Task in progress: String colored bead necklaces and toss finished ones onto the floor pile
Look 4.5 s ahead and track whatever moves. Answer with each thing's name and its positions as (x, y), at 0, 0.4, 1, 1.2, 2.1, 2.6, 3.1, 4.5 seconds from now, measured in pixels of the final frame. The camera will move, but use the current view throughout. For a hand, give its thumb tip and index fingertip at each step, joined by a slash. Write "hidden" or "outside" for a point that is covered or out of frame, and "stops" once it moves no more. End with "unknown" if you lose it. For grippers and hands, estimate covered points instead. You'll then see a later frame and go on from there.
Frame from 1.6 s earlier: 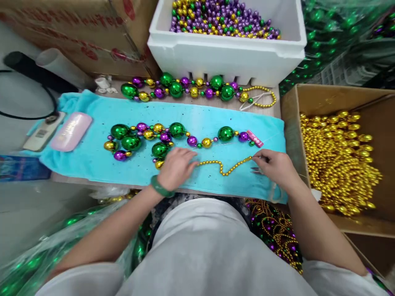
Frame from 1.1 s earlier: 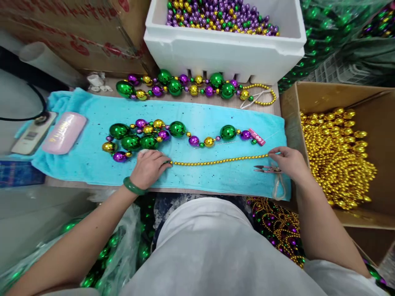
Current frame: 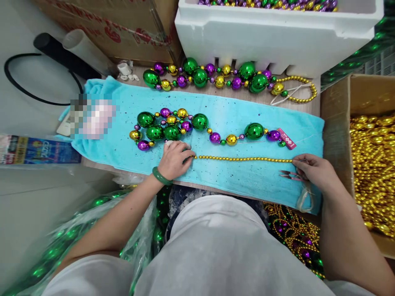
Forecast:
left hand: (192, 158)/(195, 155) (197, 159)/(197, 150) (194, 157)/(195, 153) (200, 160)/(201, 153) (209, 161)/(210, 155) (216, 162)/(216, 156) (221, 163)/(220, 157) (238, 161)/(237, 160)

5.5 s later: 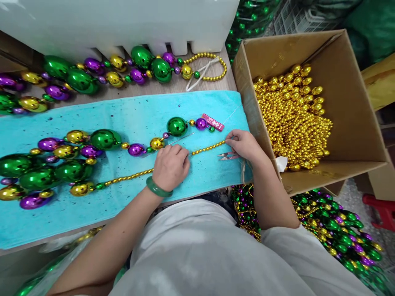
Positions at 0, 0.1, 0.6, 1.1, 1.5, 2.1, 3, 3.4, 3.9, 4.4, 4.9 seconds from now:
green, purple and gold bead necklace: (93, 156) (92, 157) (95, 155) (96, 154) (98, 153) (88, 155) (86, 158) (88, 156) (80, 160) (84, 160) (84, 158)
thread snips with cord loop: (228, 156) (228, 156) (228, 156) (228, 156) (228, 156) (228, 156) (228, 156) (228, 156) (228, 156) (228, 153) (213, 161)
left hand: (187, 157)/(188, 156) (186, 158)/(187, 156) (192, 156)/(192, 153) (201, 151)/(202, 151) (211, 149)/(210, 148) (199, 146)/(197, 151) (173, 161)/(173, 160) (204, 150)/(203, 152) (202, 149)/(200, 152) (204, 151)/(200, 151) (198, 147)/(199, 150)
right hand: (226, 141)/(226, 142) (226, 141)/(226, 142) (227, 141)/(225, 142) (227, 141)/(225, 142) (227, 141)/(225, 142) (215, 145)/(212, 147) (226, 141)/(222, 139) (235, 155)/(232, 152) (277, 131)/(270, 132) (234, 157)/(230, 155) (211, 162)/(207, 170)

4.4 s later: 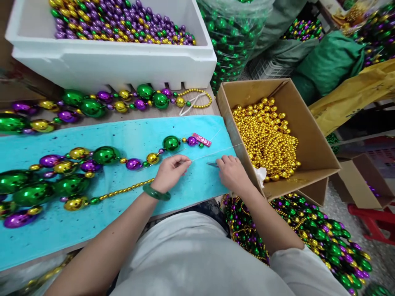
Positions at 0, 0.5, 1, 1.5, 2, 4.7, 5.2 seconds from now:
green, purple and gold bead necklace: (91, 170) (90, 169) (90, 170) (90, 168) (85, 170) outside outside
thread snips with cord loop: (215, 165) (201, 171) (199, 172) (207, 172) stops
left hand: (193, 162)/(190, 164) (188, 160)/(189, 163) (192, 164)/(194, 167) (184, 160)/(185, 162) (191, 169)/(193, 172) unknown
right hand: (220, 168)/(217, 167) (199, 172)/(196, 179) (196, 167)/(193, 173) (214, 145)/(210, 144) (208, 139)/(206, 138) unknown

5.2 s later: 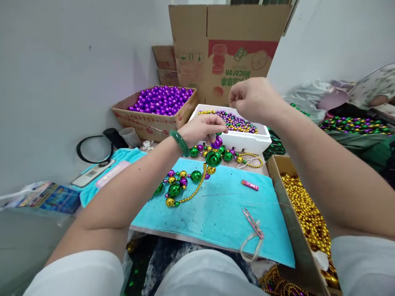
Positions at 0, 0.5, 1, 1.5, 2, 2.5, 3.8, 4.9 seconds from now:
green, purple and gold bead necklace: (194, 174) (200, 176) (181, 180) (181, 180) (186, 177) (196, 173) (190, 180) (203, 183)
left hand: (226, 128)/(225, 130) (221, 151)/(218, 151) (224, 177)/(224, 177) (216, 175)/(216, 176) (206, 149)/(203, 150) (221, 142)/(217, 142) (228, 125)/(227, 129) (228, 161)/(224, 161)
right hand: (235, 106)/(231, 107) (231, 117)/(231, 119) (229, 107)/(227, 107) (249, 102)/(246, 100) (233, 119)/(232, 119) (226, 129)/(225, 131) (229, 123)/(228, 125) (238, 190)/(235, 189)

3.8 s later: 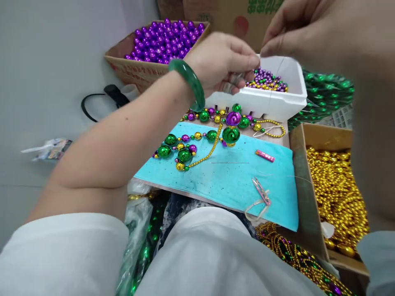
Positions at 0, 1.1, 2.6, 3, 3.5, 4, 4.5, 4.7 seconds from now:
green, purple and gold bead necklace: (197, 144) (213, 149) (210, 148) (208, 149) (208, 150) (207, 149) (210, 152) (210, 152)
thread snips with cord loop: (261, 192) (261, 192) (258, 140) (260, 143) (261, 145) (269, 172) (280, 175) (280, 175)
left hand: (261, 61)/(257, 67) (247, 125)/(241, 126) (246, 134)/(241, 135) (249, 137)/(243, 138) (251, 140)/(243, 142) (246, 133)/(239, 135) (250, 133)/(244, 135) (251, 133)/(244, 135)
right hand: (264, 54)/(259, 62) (252, 160)/(248, 158) (250, 137)/(242, 141) (251, 139)/(244, 143) (248, 140)/(243, 145) (261, 169)/(261, 167) (253, 140)/(251, 141) (255, 142)/(254, 135)

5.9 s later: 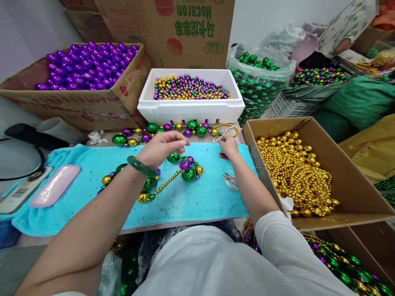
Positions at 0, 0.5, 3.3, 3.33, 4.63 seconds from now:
green, purple and gold bead necklace: (162, 174) (158, 179) (116, 151) (117, 151) (144, 163)
left hand: (190, 142)/(187, 144) (190, 138)/(186, 139) (51, 116)/(57, 120) (51, 116)/(57, 120) (155, 179)/(162, 178)
right hand: (220, 141)/(218, 141) (185, 151)/(186, 152) (206, 40)/(198, 56) (206, 40)/(198, 56) (167, 178)/(165, 183)

